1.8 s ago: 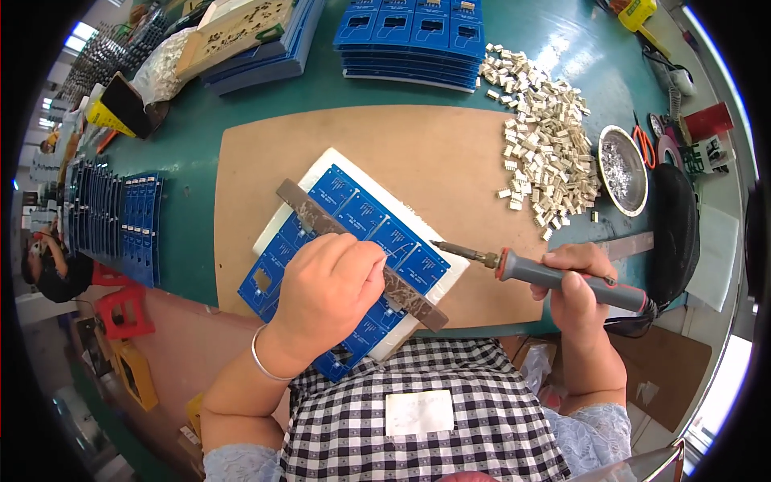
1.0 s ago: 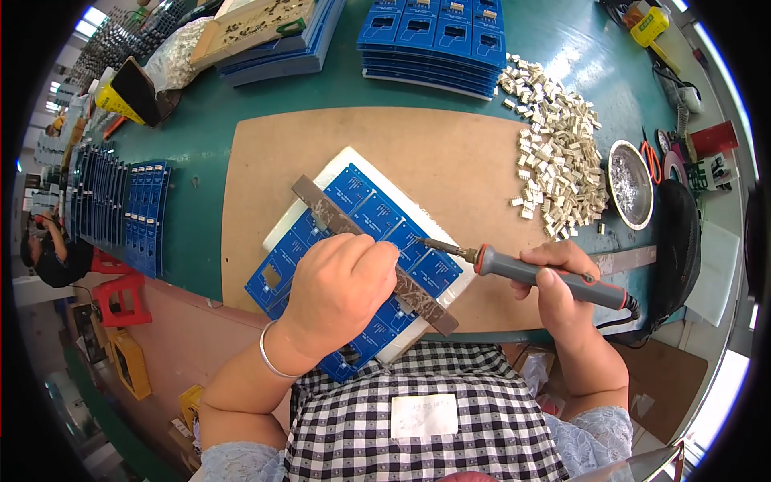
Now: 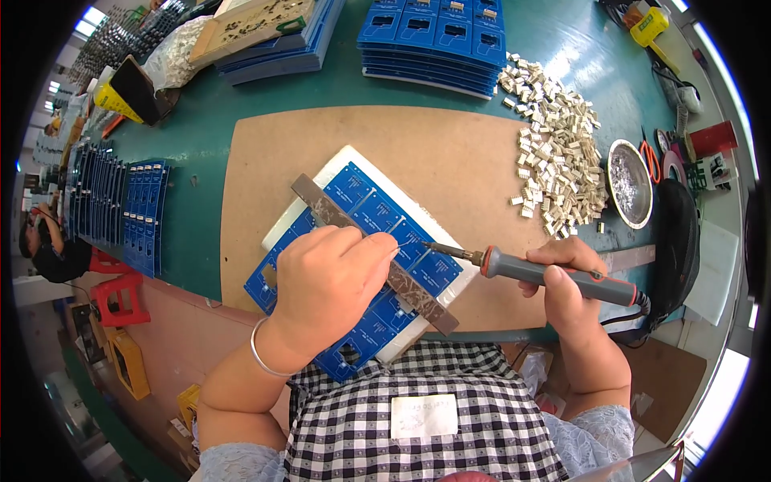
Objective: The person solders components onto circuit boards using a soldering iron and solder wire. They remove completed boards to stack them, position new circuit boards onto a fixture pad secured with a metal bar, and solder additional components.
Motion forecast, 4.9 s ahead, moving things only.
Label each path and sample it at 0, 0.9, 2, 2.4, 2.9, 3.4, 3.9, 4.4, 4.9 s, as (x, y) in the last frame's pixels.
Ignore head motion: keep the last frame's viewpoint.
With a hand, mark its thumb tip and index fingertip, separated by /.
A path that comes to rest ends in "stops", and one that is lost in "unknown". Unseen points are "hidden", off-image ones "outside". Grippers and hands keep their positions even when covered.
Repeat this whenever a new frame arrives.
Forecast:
grey and orange soldering iron: (530, 271) (522, 279) (548, 304) (544, 301) (540, 295) (544, 297) (556, 310) (547, 310) (543, 308)
thin solder wire: (404, 245) (412, 252) (440, 271) (439, 267) (428, 255) (416, 242) (439, 271) (444, 279) hidden
left hand: (377, 254)/(380, 249) (387, 260)/(391, 261) (412, 274)/(419, 276) (414, 273)/(419, 276) (422, 268)/(424, 271) (404, 246)/(399, 241) (411, 283)/(424, 273) (423, 282)/(428, 279) (430, 280)/(431, 271)
right hand: (542, 270)/(531, 259) (532, 279)/(522, 267) (560, 306)/(548, 291) (557, 303)/(545, 289) (553, 296)/(541, 285) (556, 298)/(545, 288) (574, 312)/(561, 298) (560, 310)/(546, 298) (556, 308)/(543, 297)

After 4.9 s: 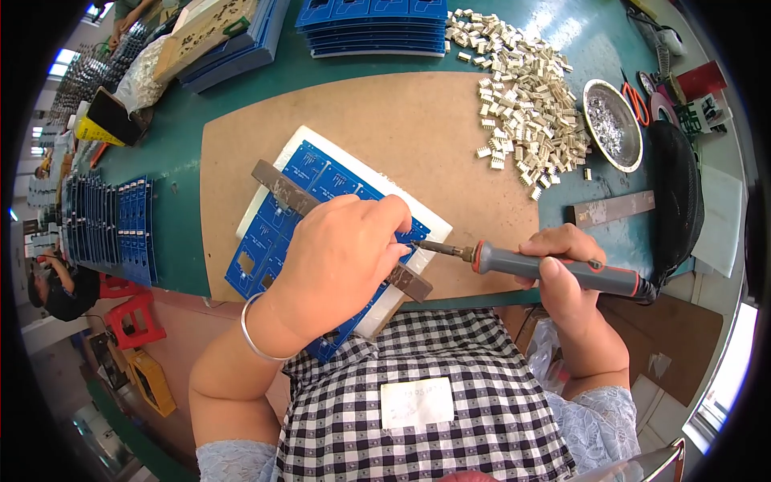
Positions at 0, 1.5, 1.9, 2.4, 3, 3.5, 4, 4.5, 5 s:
grey and orange soldering iron: (525, 265) (535, 255) (521, 264) (549, 264) (539, 275) (657, 194) (631, 170) stops
long metal bar: (342, 230) (342, 230) (342, 230) (342, 230) (342, 230) (342, 230) (342, 230) (346, 221) (452, 184)
blue circuit board panel: (325, 248) (325, 248) (325, 248) (325, 248) (325, 248) (325, 248) (325, 248) (310, 257) (268, 232)
left hand: (398, 247)/(396, 237) (383, 248)/(387, 241) (390, 249)/(393, 240) (299, 224)/(301, 218) (258, 246)/(245, 274) (197, 265)/(221, 282) (202, 298)/(225, 313) (280, 303)/(300, 298) (250, 308)/(263, 296)
right hand: (538, 263)/(524, 253) (557, 255)/(540, 245) (541, 259)/(527, 249) (581, 256)/(558, 247) (561, 259)/(541, 254) (667, 190)/(659, 188) (635, 206)/(616, 186) (328, 229)/(309, 192) (438, 183)/(423, 136)

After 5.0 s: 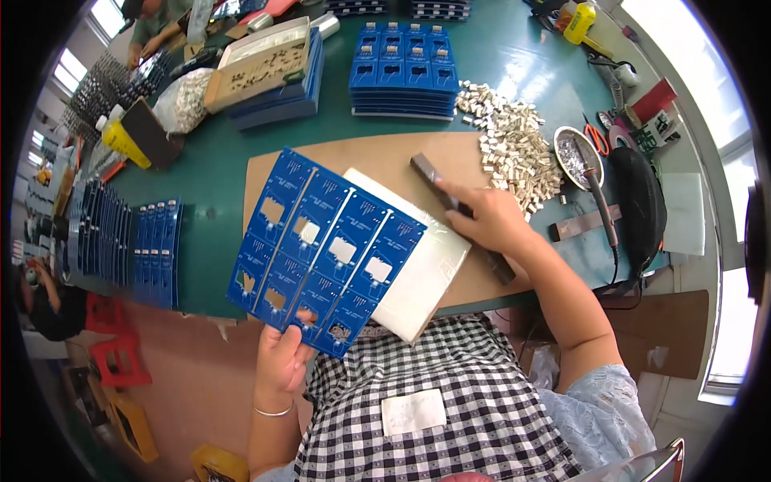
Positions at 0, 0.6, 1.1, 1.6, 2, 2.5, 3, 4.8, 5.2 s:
thin solder wire: hidden hidden hidden hidden hidden hidden (182, 326) hidden (249, 101)
blue circuit board panel: (323, 251) (312, 257) (364, 325) (375, 337) (376, 352) (274, 319) (133, 258) (152, 253) (152, 253)
white foam pad with brown backing: (392, 251) (392, 251) (392, 251) (392, 251) (392, 251) (373, 256) (376, 257) (465, 88) outside
left hand: (292, 325)/(305, 314) (287, 328)/(300, 322) (305, 337)/(296, 316) (306, 341)/(298, 324) (299, 356)/(286, 347) (229, 334)/(223, 328) (123, 297)/(131, 293) unknown
right hand: (453, 217)/(440, 182) (452, 221)/(445, 191) (437, 263)/(427, 238) (441, 261)/(434, 250) (426, 270)/(421, 263) (436, 260)/(428, 249) (441, 268)/(437, 259) (545, 191)/(546, 153) outside

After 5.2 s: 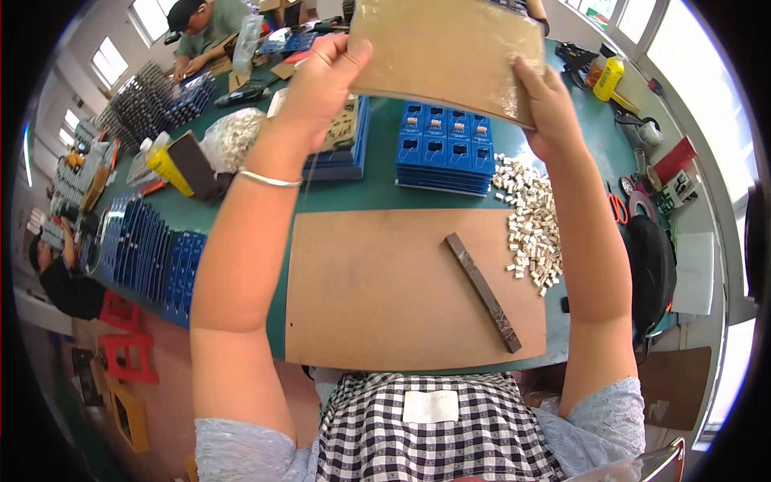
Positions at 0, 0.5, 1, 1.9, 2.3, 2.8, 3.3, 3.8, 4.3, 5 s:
thin solder wire: (307, 183) hidden hidden hidden hidden hidden hidden (345, 340) (343, 333) (337, 339)
blue circuit board panel: (446, 136) (446, 136) (446, 136) (316, 291) (319, 329) (329, 343) (375, 274) (412, 331) (398, 327) (390, 331)
white foam pad with brown backing: (443, 51) (444, 109) (449, 111) (323, 207) (326, 274) (332, 287) (416, 232) (409, 330) (402, 320) (402, 320)
left hand: (368, 37)/(367, 49) (399, 103)/(391, 115) (405, 107)/(410, 116) (283, 251)/(305, 222) (290, 308)/(311, 275) (302, 304)/(322, 268) (356, 267)/(376, 230) (439, 352)/(455, 332) (431, 349)/(447, 330) (422, 346)/(441, 330)
right hand: (520, 59)/(514, 60) (481, 107)/(489, 112) (487, 109)/(487, 110) (393, 207)/(390, 193) (381, 278)/(383, 253) (298, 300)/(289, 278) (403, 236)/(409, 207) (466, 387)/(451, 350) (472, 380)/(455, 376) (474, 293)/(481, 271)

